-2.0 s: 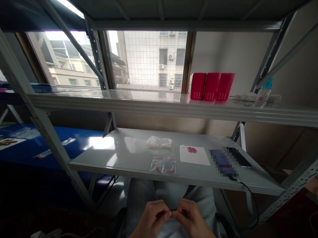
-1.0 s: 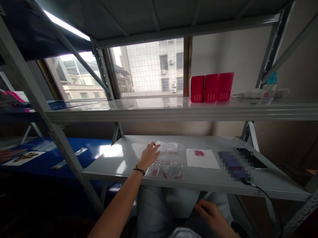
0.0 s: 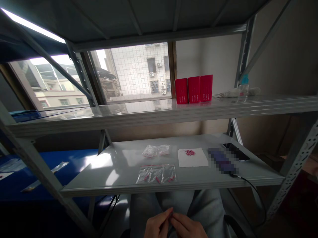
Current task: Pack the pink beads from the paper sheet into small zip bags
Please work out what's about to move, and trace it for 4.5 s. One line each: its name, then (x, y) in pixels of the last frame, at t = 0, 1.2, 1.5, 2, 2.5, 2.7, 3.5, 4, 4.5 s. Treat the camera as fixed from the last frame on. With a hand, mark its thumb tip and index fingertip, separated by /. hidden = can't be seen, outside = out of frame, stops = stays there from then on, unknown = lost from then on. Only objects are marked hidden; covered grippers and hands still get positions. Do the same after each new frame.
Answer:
small clear zip bag: (171, 223) (176, 231) (173, 227) (185, 159) (185, 160) (184, 159) (184, 159) (181, 159) (181, 159)
left hand: (169, 216)/(175, 210) outside/(176, 216) outside/(177, 214) (189, 155)/(187, 151) (189, 156)/(189, 154) (189, 156)/(189, 154) (189, 156)/(188, 153) (185, 155)/(184, 152) (185, 155)/(184, 152)

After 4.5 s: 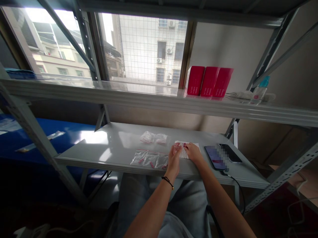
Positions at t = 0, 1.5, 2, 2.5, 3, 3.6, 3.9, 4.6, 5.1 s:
small clear zip bag: (178, 149) (178, 149) (179, 149) (179, 149) (179, 149) (181, 149) (183, 163) (158, 208) (161, 208)
left hand: (182, 147)/(182, 144) (183, 147)/(183, 145) (183, 147)/(183, 145) (183, 147)/(183, 145) (184, 147)/(183, 145) (184, 148)/(185, 146) (182, 157)/(188, 157) (154, 204)/(153, 214) (157, 203)/(155, 212)
right hand: (185, 147)/(185, 149) (187, 148)/(183, 146) (187, 148)/(184, 147) (187, 148)/(184, 147) (186, 146)/(185, 148) (187, 143)/(184, 145) (188, 162)/(185, 164) (160, 205)/(162, 211) (163, 202)/(166, 208)

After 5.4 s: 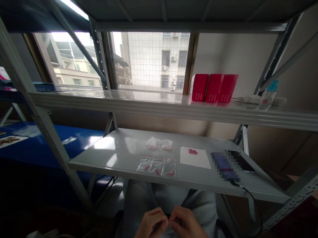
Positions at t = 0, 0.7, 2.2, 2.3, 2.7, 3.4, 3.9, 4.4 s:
small clear zip bag: (168, 223) (130, 162) (134, 162) stops
small clear zip bag: hidden hidden (168, 217) (168, 215) (167, 216) (179, 198) (188, 155) (187, 156)
left hand: (169, 219)/(167, 232) (132, 154)/(130, 158) (162, 210)/(171, 206) (162, 210)/(171, 206) (167, 225)/(172, 204) (185, 207)/(185, 189) (192, 151)/(190, 149) (192, 153)/(191, 150)
right hand: (168, 223)/(171, 227) (191, 198)/(196, 209) unknown

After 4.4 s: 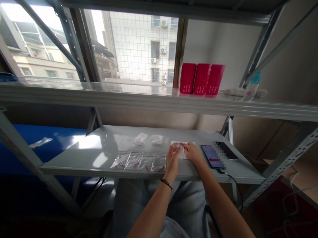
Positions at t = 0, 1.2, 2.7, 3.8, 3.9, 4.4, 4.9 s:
small clear zip bag: (177, 150) (178, 150) (178, 150) (178, 150) (177, 150) (180, 152) (160, 211)
left hand: (181, 147)/(180, 145) (184, 148)/(181, 145) (183, 148)/(181, 145) (183, 148)/(181, 146) (183, 148)/(182, 146) (180, 148)/(184, 147) (156, 197)/(157, 205)
right hand: (186, 148)/(183, 148) (186, 147)/(185, 149) (190, 147)/(186, 146) (187, 145)/(185, 146) (187, 141)/(184, 142) (186, 146)/(183, 146) (167, 205)/(166, 207)

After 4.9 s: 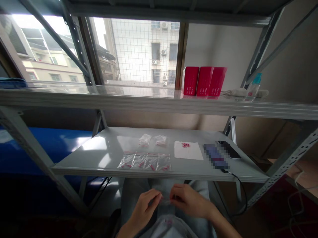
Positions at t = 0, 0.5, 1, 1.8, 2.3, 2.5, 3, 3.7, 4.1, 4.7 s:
small clear zip bag: (166, 209) (165, 212) (164, 215) (144, 175) (133, 160) stops
small clear zip bag: hidden hidden hidden hidden (145, 140) (145, 140) (169, 184) (164, 205) (162, 209) (168, 175)
left hand: (162, 195)/(163, 202) (159, 204)/(159, 209) (162, 210)/(161, 217) (140, 166)/(139, 170) (138, 148)/(139, 147) (142, 145)/(143, 145) (164, 189)/(172, 186) (162, 202)/(168, 202) (166, 225)/(169, 198) (167, 180)/(172, 168)
right hand: (172, 202)/(172, 204) (168, 203)/(169, 209) (166, 209)/(168, 216) (181, 186)/(191, 197) (177, 192)/(176, 198) (177, 193)/(176, 199) (181, 197)/(177, 199) (170, 215)/(160, 208) (171, 221)/(165, 221) (193, 153)/(188, 150)

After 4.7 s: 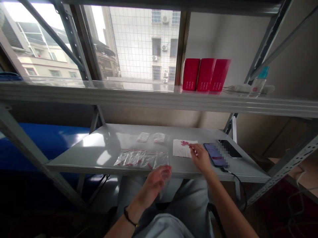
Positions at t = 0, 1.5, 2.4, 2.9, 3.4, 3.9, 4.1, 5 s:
small clear zip bag: (164, 175) (177, 150) (180, 148) (177, 148) stops
left hand: (163, 181)/(169, 168) (181, 145)/(181, 144) (186, 148)/(184, 143) (183, 146)/(180, 143) stops
right hand: (192, 152)/(187, 149) (190, 147)/(188, 146) (186, 141)/(184, 142) (186, 140)/(182, 140) (186, 146)/(183, 146) (185, 146)/(183, 147) (185, 146)/(184, 147) (182, 146)/(184, 146)

